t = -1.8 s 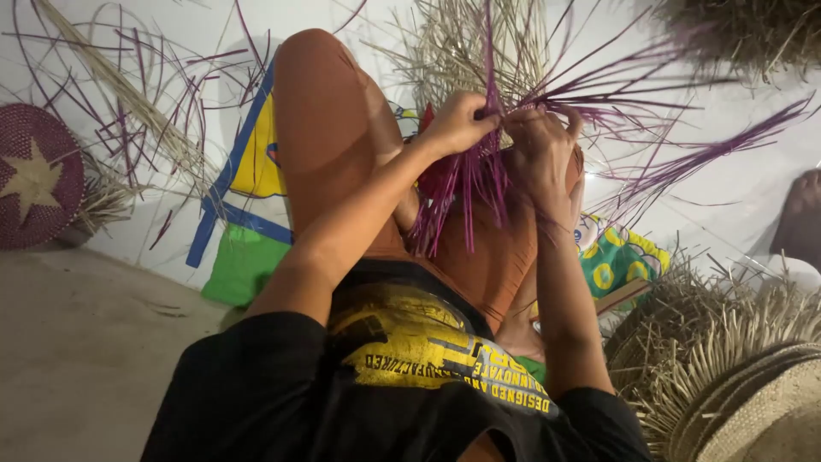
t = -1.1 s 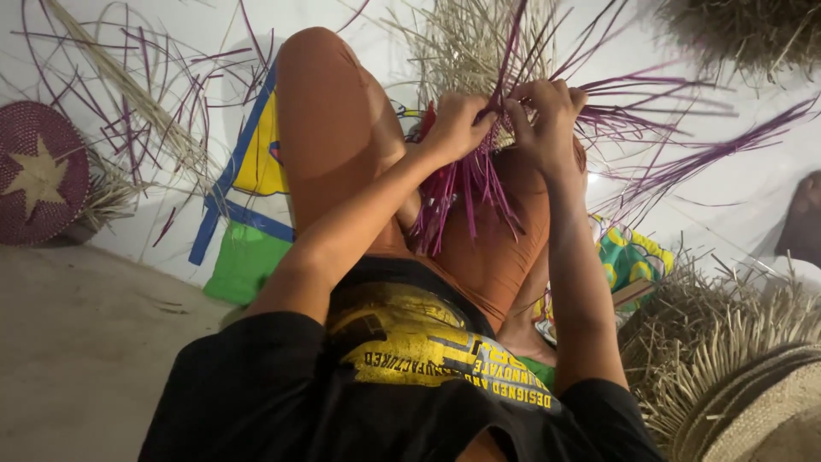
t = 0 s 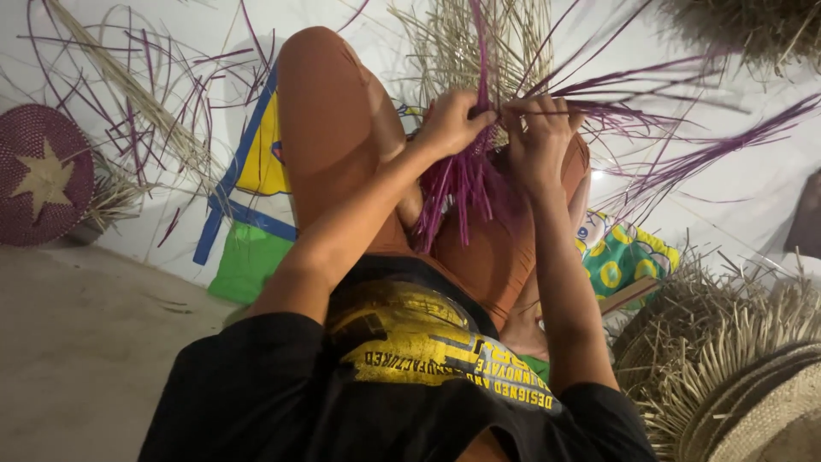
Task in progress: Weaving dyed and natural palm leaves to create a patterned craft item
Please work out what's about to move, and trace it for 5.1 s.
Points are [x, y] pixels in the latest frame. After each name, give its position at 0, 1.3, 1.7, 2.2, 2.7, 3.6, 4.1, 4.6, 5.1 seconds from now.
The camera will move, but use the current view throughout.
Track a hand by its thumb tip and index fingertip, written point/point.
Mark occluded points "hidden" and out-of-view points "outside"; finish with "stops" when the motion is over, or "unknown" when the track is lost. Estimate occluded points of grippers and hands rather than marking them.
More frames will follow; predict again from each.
left hand: [497, 119]/[478, 125] [490, 103]/[491, 106] [497, 108]/[489, 112] [503, 134]/[498, 128] [495, 125]/[482, 124] [500, 124]/[491, 131] [492, 118]/[469, 134] [463, 132]/[457, 134] [468, 123]/[455, 128]
right hand: [502, 111]/[508, 108] [525, 113]/[525, 110] [492, 162]/[484, 147] [524, 77]/[545, 61] [534, 111]/[532, 99] [507, 125]/[508, 123] [509, 121]/[515, 119] [497, 132]/[493, 144] [493, 136]/[484, 140]

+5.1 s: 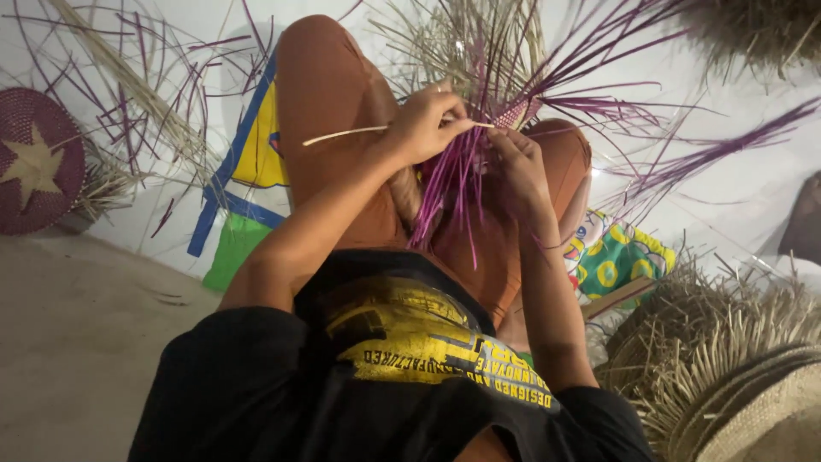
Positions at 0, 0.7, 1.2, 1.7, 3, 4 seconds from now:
left hand: [468, 121]/[455, 126] [469, 120]/[468, 118] [469, 116]/[472, 110] [475, 118]/[481, 113] [475, 117]/[478, 114] [489, 117]/[481, 113]
right hand: [494, 135]/[485, 139] [493, 136]/[500, 116] [469, 111]/[482, 105] [482, 104]/[493, 108] [485, 114]/[483, 120] [488, 116]/[501, 121]

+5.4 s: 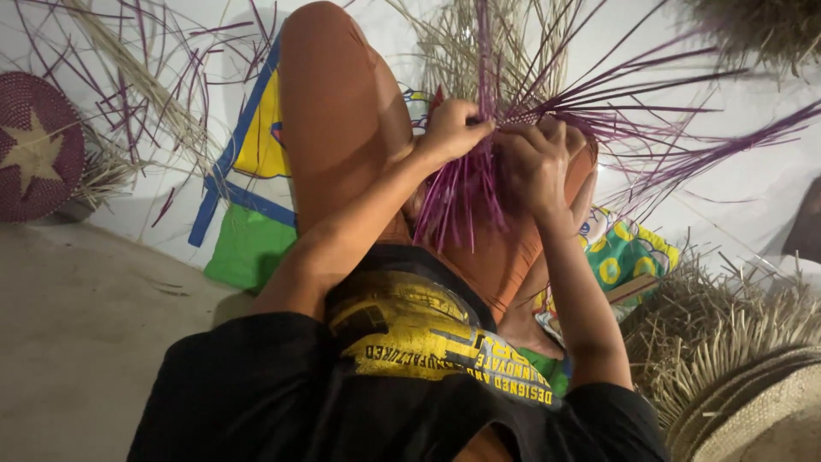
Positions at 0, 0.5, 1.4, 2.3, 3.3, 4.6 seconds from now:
right hand: [506, 138]/[495, 144] [504, 137]/[504, 130] [496, 121]/[514, 133] [500, 122]/[507, 121] [489, 107]/[507, 108] [529, 167]/[540, 161]

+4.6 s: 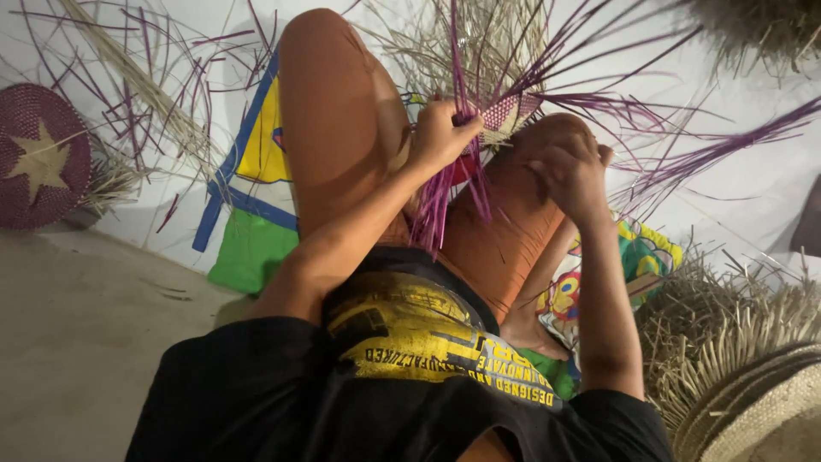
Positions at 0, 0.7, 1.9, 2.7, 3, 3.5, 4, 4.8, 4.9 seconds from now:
left hand: [484, 121]/[475, 128] [490, 129]/[475, 128] [494, 114]/[461, 121] [464, 119]/[459, 123] [466, 109]/[463, 111] [473, 105]/[473, 107] [478, 105]/[477, 106] [485, 100]/[480, 100] [480, 105]/[482, 102]
right hand: [529, 163]/[539, 158] [490, 121]/[489, 110] [496, 131]/[488, 138] [496, 131]/[488, 135] [512, 119]/[511, 110] [483, 97]/[491, 91] [487, 99]/[495, 97] [485, 97]/[489, 96] [485, 97]/[490, 88]

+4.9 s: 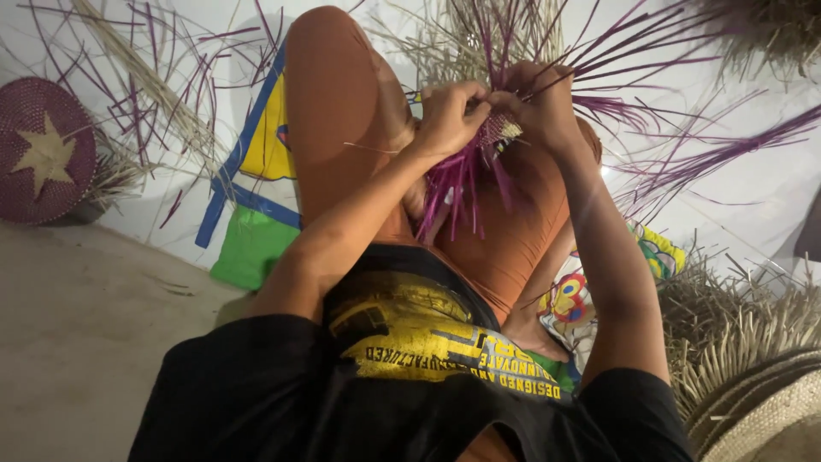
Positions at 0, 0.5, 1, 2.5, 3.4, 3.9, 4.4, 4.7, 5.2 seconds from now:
left hand: [486, 107]/[488, 104] [488, 107]/[483, 111] [486, 109]/[488, 106] [493, 115]/[496, 108] [488, 117]/[483, 122] [488, 123]/[487, 124] [487, 119]/[487, 118] [490, 125]/[489, 127] [487, 115]/[483, 120]
right hand: [492, 99]/[497, 90] [496, 114]/[492, 109] [502, 108]/[498, 105] [499, 106]/[510, 104] [500, 142]/[498, 129] [507, 112]/[512, 115] [494, 133]/[502, 126] [502, 107]/[504, 108] [501, 111]/[505, 109]

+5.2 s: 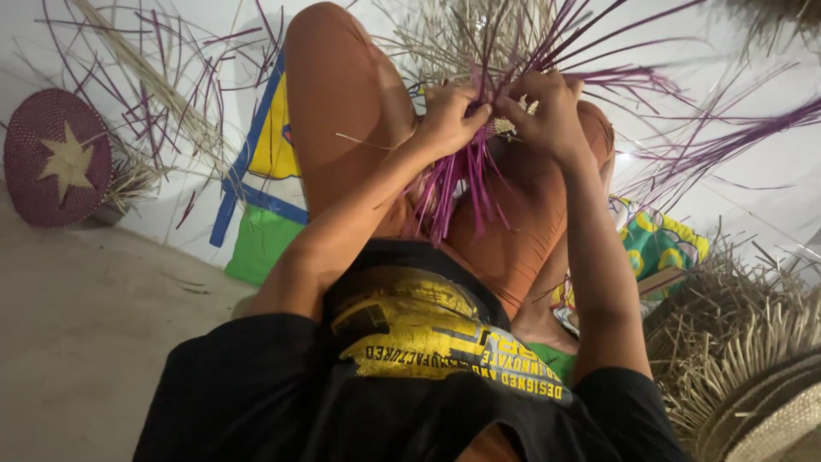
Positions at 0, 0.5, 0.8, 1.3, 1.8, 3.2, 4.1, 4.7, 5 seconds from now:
left hand: [488, 110]/[483, 115] [488, 105]/[490, 107] [482, 104]/[481, 109] [483, 107]/[478, 110] [480, 107]/[481, 107] [496, 113]/[490, 109] [503, 105]/[457, 111] [464, 120]/[462, 122] outside/[345, 12]
right hand: [500, 106]/[505, 103] [494, 120]/[489, 119] [502, 121]/[494, 109] [497, 91]/[503, 91] [493, 102]/[499, 98] [509, 116]/[510, 110] [502, 127]/[497, 136] stops

